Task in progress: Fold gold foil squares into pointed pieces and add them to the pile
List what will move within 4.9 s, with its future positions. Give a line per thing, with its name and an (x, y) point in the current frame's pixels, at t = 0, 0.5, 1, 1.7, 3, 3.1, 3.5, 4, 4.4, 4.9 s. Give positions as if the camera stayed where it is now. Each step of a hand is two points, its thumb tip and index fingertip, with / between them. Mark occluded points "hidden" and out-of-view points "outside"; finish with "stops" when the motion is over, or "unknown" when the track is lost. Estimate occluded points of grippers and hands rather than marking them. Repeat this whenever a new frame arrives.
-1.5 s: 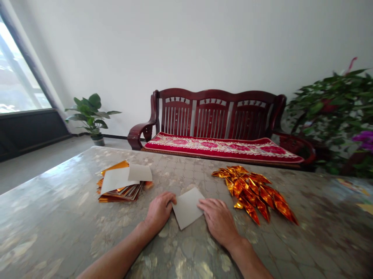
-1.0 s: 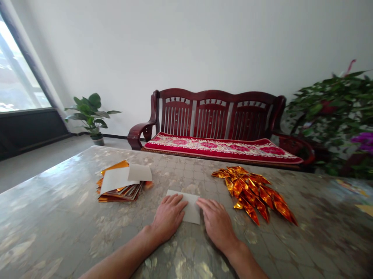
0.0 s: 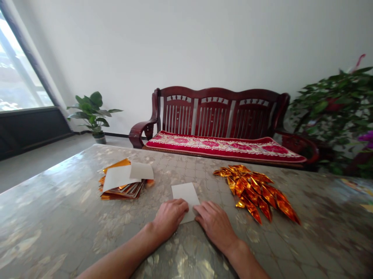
left hand: (185, 211)/(187, 214) (183, 210)/(188, 211) (185, 206)/(187, 210) (183, 207)/(180, 217) (183, 207)/(176, 211) (183, 207)/(176, 212) (183, 207)/(177, 212) (182, 208)/(177, 211) (181, 208)/(177, 210) (181, 207)/(179, 205)
right hand: (198, 216)/(196, 214) (197, 213)/(196, 212) (203, 209)/(201, 213) (202, 210)/(204, 217) (204, 210)/(206, 215) (204, 210)/(206, 215) (204, 210)/(206, 215) (202, 210)/(206, 215) (204, 209)/(207, 215) (204, 209)/(206, 211)

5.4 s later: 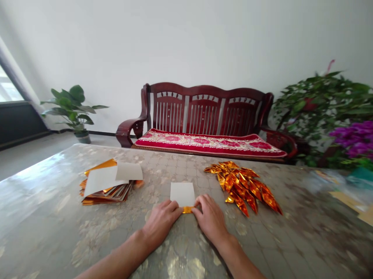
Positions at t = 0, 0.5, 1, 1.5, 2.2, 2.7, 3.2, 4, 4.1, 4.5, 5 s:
left hand: (180, 217)/(185, 215) (177, 223)/(183, 221) (176, 222)/(179, 221) (169, 222)/(174, 221) (179, 224)/(182, 225) (178, 222)/(182, 224) (180, 215)/(184, 211) (171, 203)/(175, 207) (172, 203)/(175, 206) (177, 209)/(181, 206) (177, 205)/(176, 210)
right hand: (196, 206)/(196, 207) (195, 206)/(193, 209) (189, 206)/(193, 206) (197, 204)/(197, 206) (196, 201)/(196, 200) (199, 200)/(198, 194) (201, 199)/(196, 189) (191, 207)/(188, 204) (194, 204)/(189, 207) stops

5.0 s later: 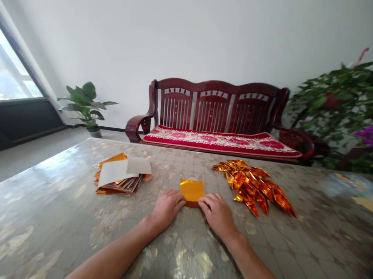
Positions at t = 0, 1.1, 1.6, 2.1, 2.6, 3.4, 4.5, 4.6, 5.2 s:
left hand: (185, 201)/(183, 205) (183, 200)/(184, 198) (183, 200)/(184, 198) (184, 201)/(184, 199) (190, 213)/(194, 209) (177, 213)/(184, 206) (176, 213)/(178, 214) (177, 213)/(179, 214) (187, 205)/(195, 197)
right hand: (201, 201)/(199, 204) (202, 200)/(203, 203) (203, 201)/(202, 203) (203, 201)/(201, 201) (204, 200)/(202, 202) (205, 201)/(204, 201) (206, 198)/(207, 201) (206, 197)/(207, 200) (210, 197)/(206, 187)

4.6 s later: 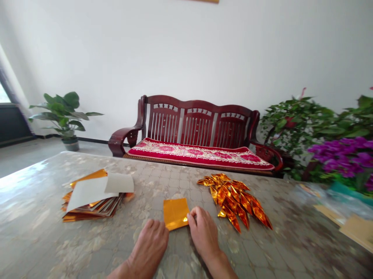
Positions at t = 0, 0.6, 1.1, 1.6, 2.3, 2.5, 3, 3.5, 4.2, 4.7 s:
gold foil square with white back: (176, 214) (176, 209) (165, 215) (170, 209) (177, 214) (177, 212) (176, 213) stops
left hand: (159, 236)/(162, 238) (169, 225)/(178, 216) (167, 230)/(182, 219) (163, 215)/(170, 217) (168, 218)/(168, 213) (167, 223)/(172, 215) (171, 223)/(169, 230) (167, 222)/(168, 225) (166, 219)/(167, 222) (167, 219)/(169, 218)
right hand: (191, 215)/(191, 219) (193, 214)/(189, 204) (183, 231)/(176, 221) (184, 220)/(182, 215) (186, 216)/(181, 216) (185, 217)/(181, 219) (183, 224)/(181, 226) (185, 221)/(184, 225) (186, 219)/(185, 222) (186, 219)/(185, 220)

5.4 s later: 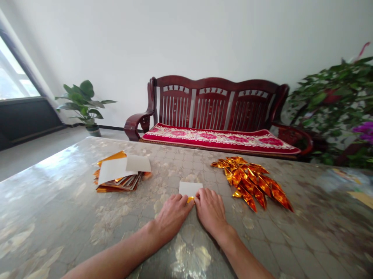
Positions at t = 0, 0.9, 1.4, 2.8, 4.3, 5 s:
gold foil square with white back: (191, 191) (191, 192) (194, 194) (193, 195) (192, 202) (192, 202)
left hand: (188, 211)/(192, 207) (178, 206)/(180, 206) (187, 202)/(192, 196) (191, 209)/(190, 210) (188, 206)/(185, 208) (190, 223)/(189, 212)
right hand: (197, 198)/(198, 199) (202, 198)/(199, 197) (197, 203)/(197, 204) (201, 202)/(191, 204) (198, 214)/(194, 208) (199, 212)/(199, 215)

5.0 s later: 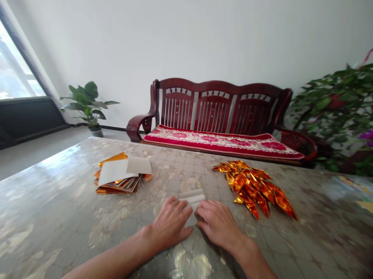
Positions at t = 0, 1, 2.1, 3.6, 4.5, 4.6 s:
left hand: (190, 228)/(189, 217) (185, 207)/(185, 212) (180, 201)/(185, 198) (181, 200)/(182, 201) (187, 211)/(191, 209) (186, 212)/(192, 208)
right hand: (199, 217)/(200, 221) (204, 203)/(201, 207) (204, 202)/(203, 204) stops

